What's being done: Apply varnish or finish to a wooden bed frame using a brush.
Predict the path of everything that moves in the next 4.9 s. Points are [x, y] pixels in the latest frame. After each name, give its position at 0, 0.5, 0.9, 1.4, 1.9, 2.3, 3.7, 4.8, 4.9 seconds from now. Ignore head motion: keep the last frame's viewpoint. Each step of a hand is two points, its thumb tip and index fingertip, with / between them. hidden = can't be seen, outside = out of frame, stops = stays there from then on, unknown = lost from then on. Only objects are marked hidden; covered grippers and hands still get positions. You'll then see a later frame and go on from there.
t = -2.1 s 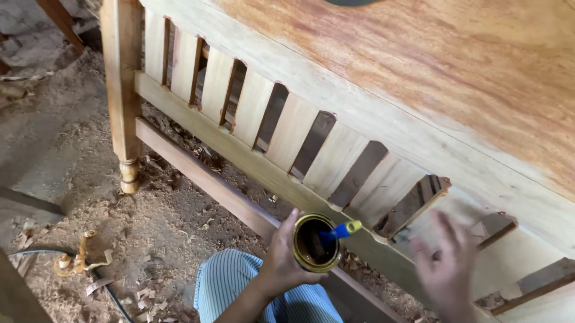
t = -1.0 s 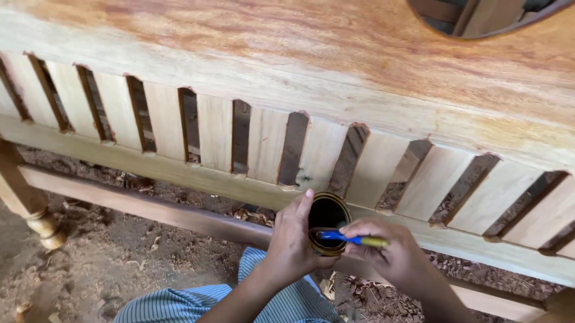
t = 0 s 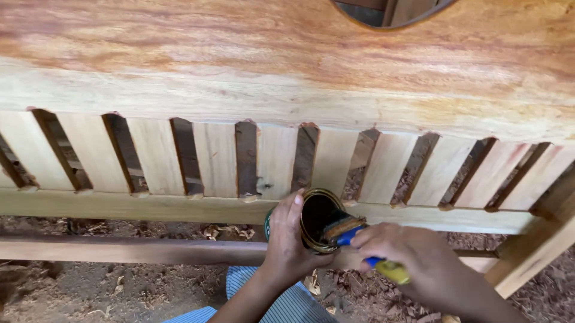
open varnish can with gold rim: [314, 222] [328, 219] [329, 219] [320, 210] [262, 223] [223, 232] hidden hidden hidden
paintbrush with blue and yellow handle: [359, 244] [382, 258] [392, 259] [522, 191] outside [488, 134] outside [571, 147] outside
left hand: [333, 249]/[298, 197] [342, 250]/[311, 203] [346, 252]/[312, 207] [335, 241]/[284, 190] [282, 252]/[210, 213] [163, 221]/[194, 207] unknown
right hand: [378, 273]/[360, 257] [396, 293]/[395, 276] [396, 297]/[397, 277] [569, 218]/[565, 215] outside [478, 143]/[473, 138] outside outside outside

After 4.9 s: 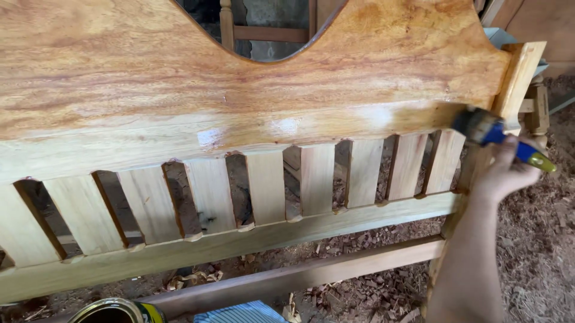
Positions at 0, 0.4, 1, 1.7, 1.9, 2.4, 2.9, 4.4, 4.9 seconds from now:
paintbrush with blue and yellow handle: [500, 136] [391, 133] [145, 168] [244, 158] [125, 174] [137, 154] [304, 154] [326, 157] [466, 120]
right hand: [510, 140]/[514, 138] [388, 136]/[385, 133] [153, 182]/[146, 180] [241, 177]/[239, 172] [136, 199]/[116, 198] [146, 151]/[142, 148] [305, 185]/[307, 181] [341, 166]/[338, 164] [471, 123]/[469, 123]

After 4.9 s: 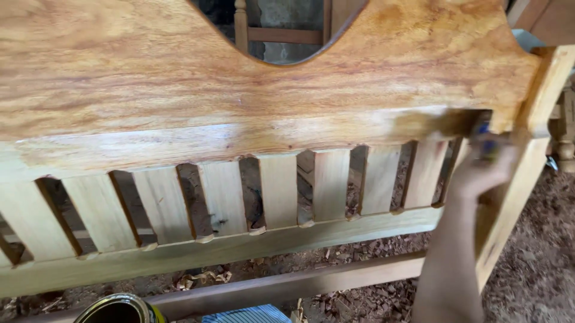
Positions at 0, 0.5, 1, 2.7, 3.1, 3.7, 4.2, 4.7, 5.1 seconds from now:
paintbrush with blue and yellow handle: [485, 136] [237, 187] [93, 195] outside outside outside [86, 152] [52, 302] [53, 321]
right hand: [491, 139]/[488, 139] [242, 200]/[240, 198] [87, 198]/[71, 195] outside outside outside [104, 159]/[96, 149] [58, 302]/[44, 296] outside

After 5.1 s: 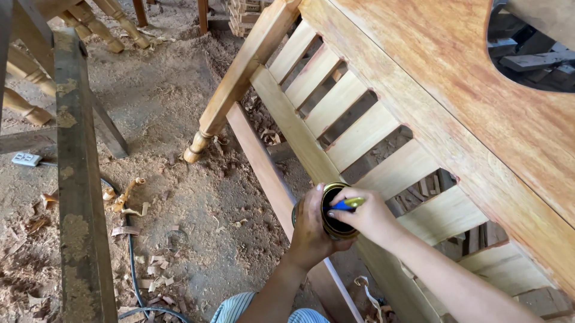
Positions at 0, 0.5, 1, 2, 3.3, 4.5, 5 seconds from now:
open varnish can with gold rim: [332, 212] [327, 215] [327, 220] [319, 203] [302, 190] hidden hidden
paintbrush with blue and yellow handle: [343, 205] [335, 217] [332, 222] [470, 153] outside outside outside
left hand: [356, 241]/[319, 188] [349, 243]/[322, 191] [350, 243]/[324, 194] [337, 229]/[302, 182] [323, 198]/[286, 165] unknown
right hand: [334, 214]/[335, 205] [337, 227]/[334, 217] [346, 227]/[324, 220] [457, 158]/[460, 143] outside outside [339, 1]/[336, 2]

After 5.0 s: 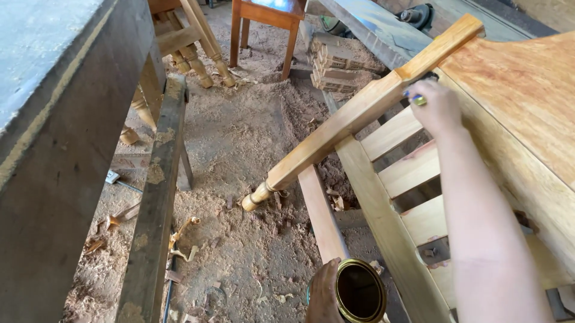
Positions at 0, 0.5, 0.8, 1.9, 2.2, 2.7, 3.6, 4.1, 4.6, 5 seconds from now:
open varnish can with gold rim: hidden [371, 299] [369, 296] [364, 296] [358, 291] [357, 295] [358, 289] [376, 301] [388, 312] [398, 322]
paintbrush with blue and yellow handle: [420, 91] [452, 99] [525, 170] [519, 197] [465, 113] [490, 171] [423, 108] [539, 245] outside [538, 257]
right hand: [415, 93]/[412, 94] [447, 117]/[450, 111] [525, 190]/[531, 185] [495, 179]/[498, 180] [458, 115]/[464, 117] [489, 181]/[499, 178] [419, 120]/[416, 120] [540, 283]/[539, 267] outside [504, 233]/[522, 229]

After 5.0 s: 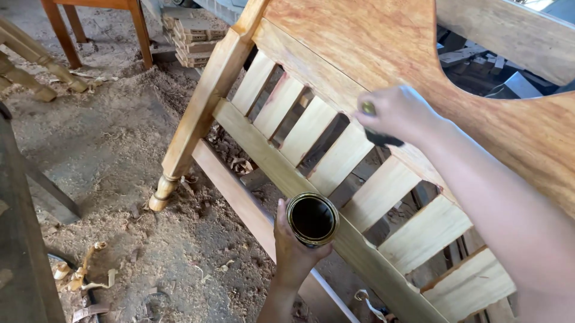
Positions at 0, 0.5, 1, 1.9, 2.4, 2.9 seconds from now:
open varnish can with gold rim: [312, 219] [319, 220] [325, 226] [422, 306] outside outside
paintbrush with blue and yellow handle: [377, 128] [377, 127] [343, 220] outside outside outside
left hand: [333, 243]/[278, 202] [340, 243]/[290, 203] [342, 249]/[301, 210] outside/[420, 288] outside outside
right hand: [354, 120]/[365, 113] [363, 118]/[373, 117] [336, 217]/[342, 219] outside/[446, 322] outside outside

